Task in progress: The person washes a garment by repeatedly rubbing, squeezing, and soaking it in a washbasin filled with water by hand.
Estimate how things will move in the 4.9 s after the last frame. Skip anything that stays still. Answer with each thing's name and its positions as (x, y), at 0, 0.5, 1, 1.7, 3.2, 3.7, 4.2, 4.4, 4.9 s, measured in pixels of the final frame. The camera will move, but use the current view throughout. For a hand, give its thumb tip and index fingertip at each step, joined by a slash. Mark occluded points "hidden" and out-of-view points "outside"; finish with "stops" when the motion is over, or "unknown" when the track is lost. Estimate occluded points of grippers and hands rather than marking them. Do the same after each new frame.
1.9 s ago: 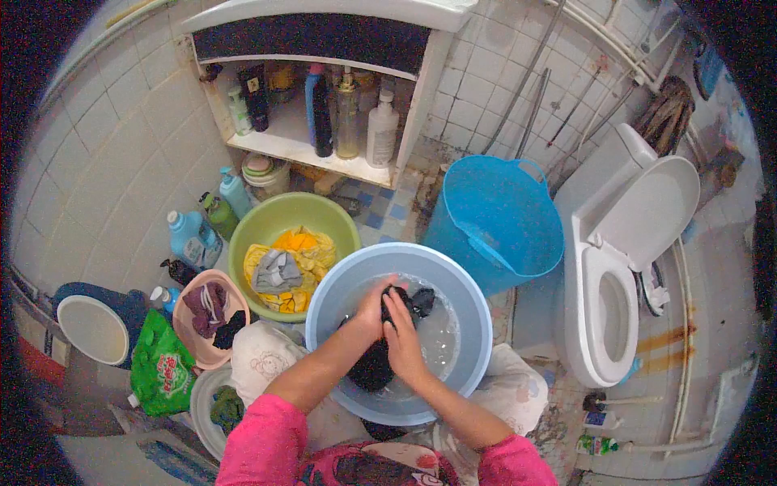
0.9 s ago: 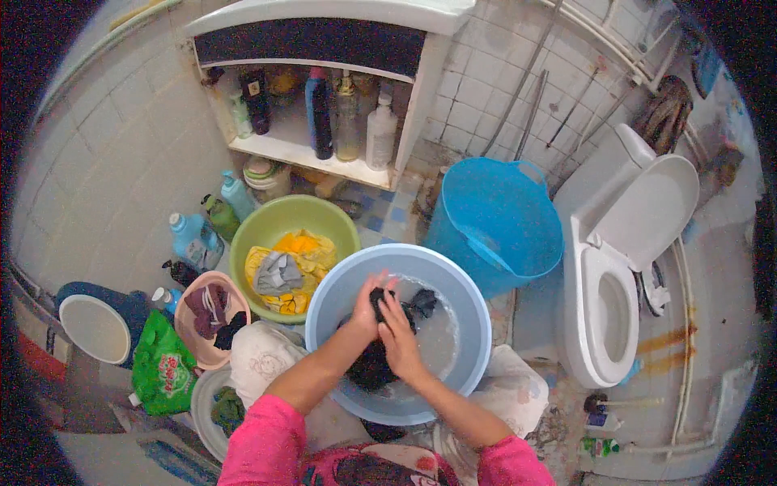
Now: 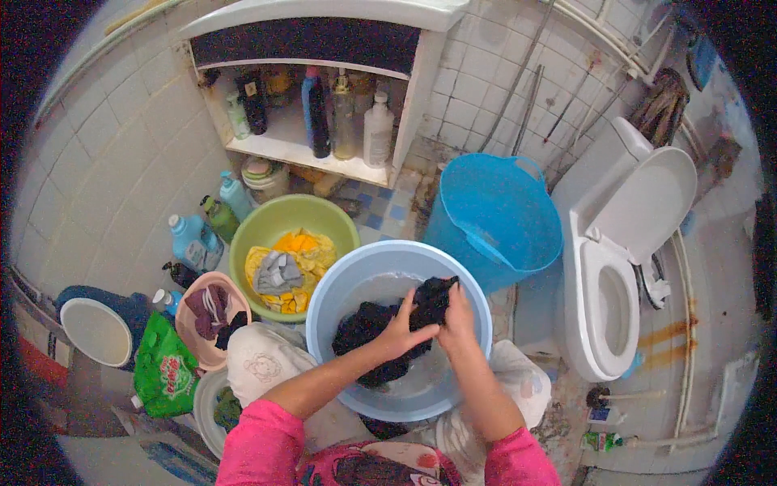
black garment: (391, 330) (398, 333) (393, 340) (383, 345) (396, 338) (397, 338) (396, 336) (386, 338) (399, 332)
left hand: (435, 329)/(412, 291) (417, 322)/(408, 300) (402, 301)/(404, 300) (389, 290)/(391, 284) (398, 303)/(414, 306) (398, 302)/(413, 309) (397, 298)/(413, 303) (386, 293)/(405, 298) (402, 345)/(399, 307)
right hand: (456, 281)/(442, 279) (483, 267)/(478, 272) (418, 299)/(415, 291) (397, 315)/(396, 296) (432, 293)/(426, 293) (427, 297)/(431, 300) (432, 291)/(435, 292) (402, 308)/(408, 304) (435, 288)/(442, 279)

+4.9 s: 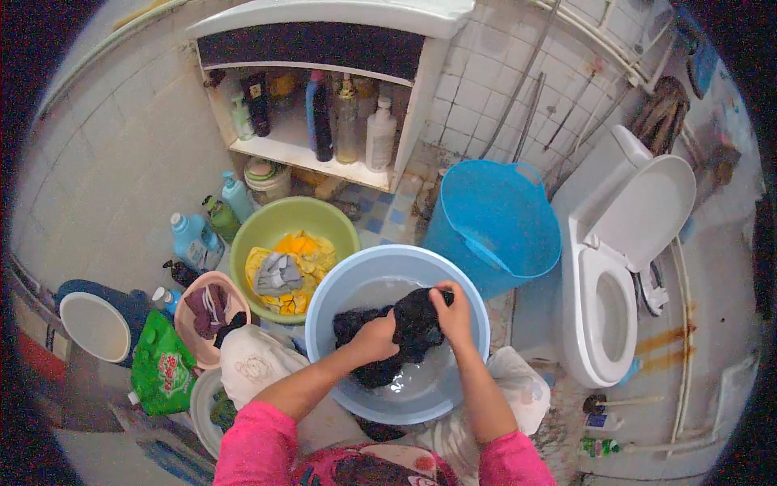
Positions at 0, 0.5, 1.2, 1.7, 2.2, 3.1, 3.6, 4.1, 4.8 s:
black garment: (398, 335) (384, 333) (383, 342) (382, 341) (382, 342) (380, 337) (382, 338) (382, 338) (389, 327)
left hand: (400, 348)/(398, 311) (386, 308)/(387, 283) (394, 302)/(404, 302) (400, 306)/(409, 305) (400, 309)/(411, 310) (382, 285)/(398, 293) (386, 291)/(398, 297) (381, 289)/(396, 299) (381, 280)/(385, 286)
right hand: (434, 293)/(442, 284) (411, 322)/(410, 310) (399, 314)/(401, 287) (405, 315)/(409, 291) (403, 311)/(403, 291) (390, 331)/(394, 307) (387, 330)/(393, 302) (385, 327)/(390, 299) (412, 309)/(412, 295)

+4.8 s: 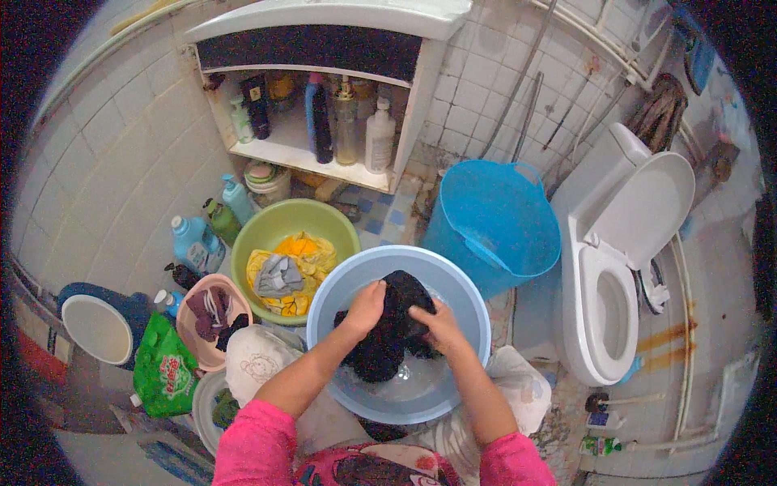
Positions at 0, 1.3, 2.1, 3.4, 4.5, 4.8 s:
black garment: (390, 327) (393, 343) (386, 345) (392, 338) (389, 344) (390, 338)
left hand: (382, 281)/(386, 286) (407, 315)/(419, 320) (400, 304)/(412, 308) (393, 309)/(383, 298) (383, 335)/(387, 307) (381, 324)/(388, 310)
right hand: (413, 309)/(413, 296) (433, 300)/(431, 286) (403, 318)/(397, 300) (430, 311)/(433, 303) (418, 319)/(415, 306) (431, 309)/(428, 299)

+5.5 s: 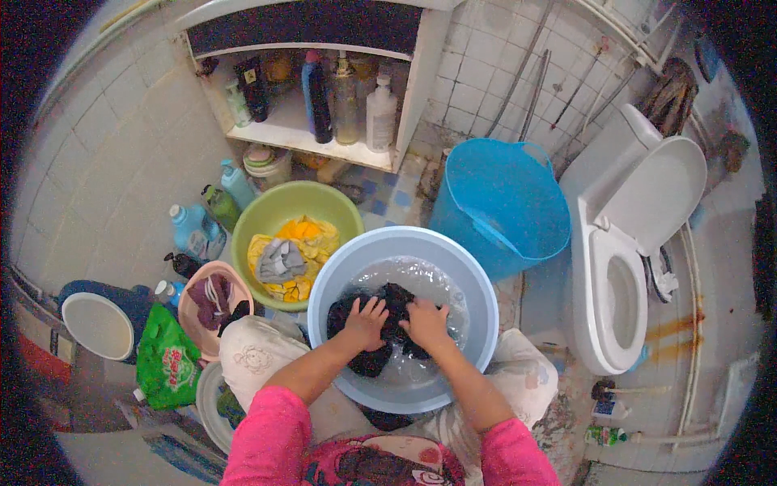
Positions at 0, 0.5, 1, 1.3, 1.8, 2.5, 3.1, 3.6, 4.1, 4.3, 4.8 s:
black garment: (384, 327) (388, 330) (398, 317) (383, 328) (375, 328) (393, 332) (379, 334) (379, 333) (391, 310) (389, 321) (393, 326)
left hand: (385, 343)/(387, 311) (399, 331)/(397, 289) (395, 296)/(393, 286) (395, 304)/(400, 294) (390, 299)/(397, 289) (399, 305)/(408, 304) (377, 294)/(390, 292) (377, 292)/(392, 291) (369, 274)/(369, 280) (372, 275)/(371, 282) (397, 302)/(392, 294)
right hand: (402, 334)/(409, 303) (414, 317)/(416, 302) (429, 305)/(439, 291) (394, 315)/(405, 297) (393, 315)/(392, 291) (412, 306)/(412, 288) (389, 320)/(389, 298) (387, 320)/(388, 298) (444, 292)/(445, 286) (432, 323)/(439, 308) (423, 309)/(425, 301)

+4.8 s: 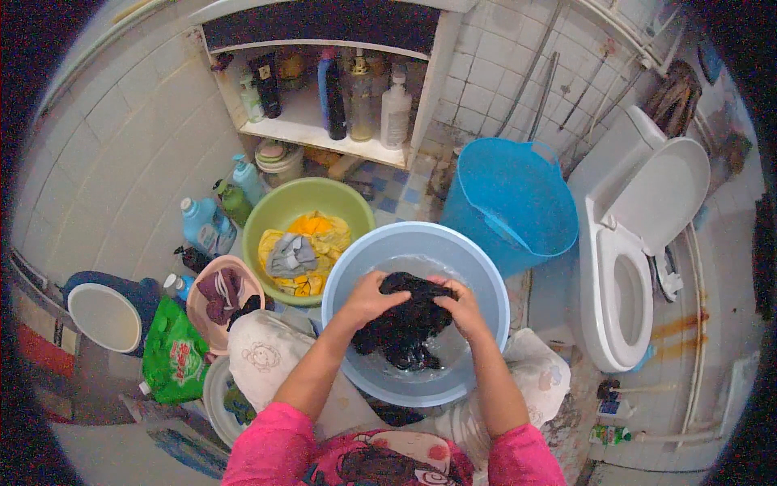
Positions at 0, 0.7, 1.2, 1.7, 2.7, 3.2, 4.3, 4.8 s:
left hand: (408, 295)/(402, 287) (405, 289)/(411, 284) (405, 299)/(409, 290) (407, 297)/(420, 300) (418, 302)/(431, 315) (418, 301)/(425, 305) (424, 328)/(416, 272) (404, 281)/(410, 278)
right hand: (433, 303)/(435, 295) (408, 304)/(413, 296) (412, 302)/(416, 279) (422, 300)/(420, 279) (436, 294)/(431, 279) (439, 289)/(431, 276) (436, 311)/(437, 293) (433, 296)/(423, 290)

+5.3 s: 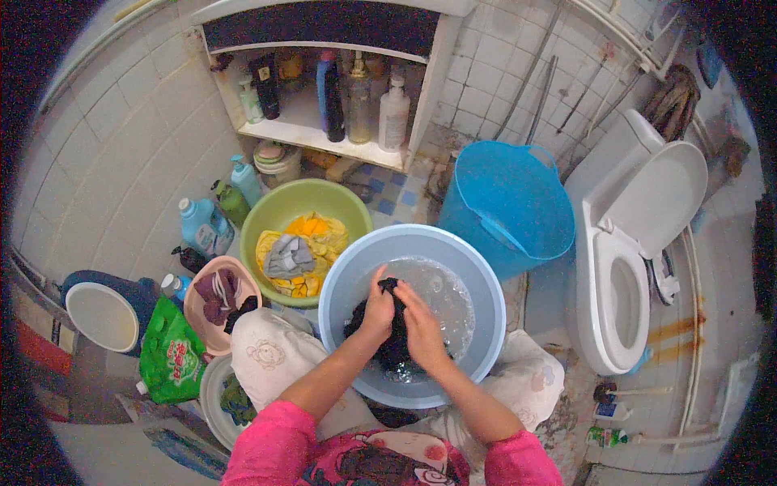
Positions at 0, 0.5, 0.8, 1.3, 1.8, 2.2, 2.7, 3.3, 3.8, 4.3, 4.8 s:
left hand: (393, 284)/(397, 275) (387, 286)/(399, 281) (406, 299)/(415, 301) (410, 292)/(416, 297) (397, 274)/(405, 278) (401, 285)/(414, 283) (404, 291)/(415, 287) (418, 305)/(429, 302) (414, 305)/(418, 310) (393, 280)/(400, 282) (392, 286)/(399, 279)
right hand: (410, 309)/(400, 290) (399, 319)/(392, 296) (428, 297)/(424, 279) (441, 284)/(438, 280) (424, 295)/(426, 281) (406, 311)/(407, 301) (402, 314)/(405, 286) (425, 294)/(432, 270) (431, 288)/(429, 273) (415, 298)/(410, 286) (401, 316)/(398, 293)

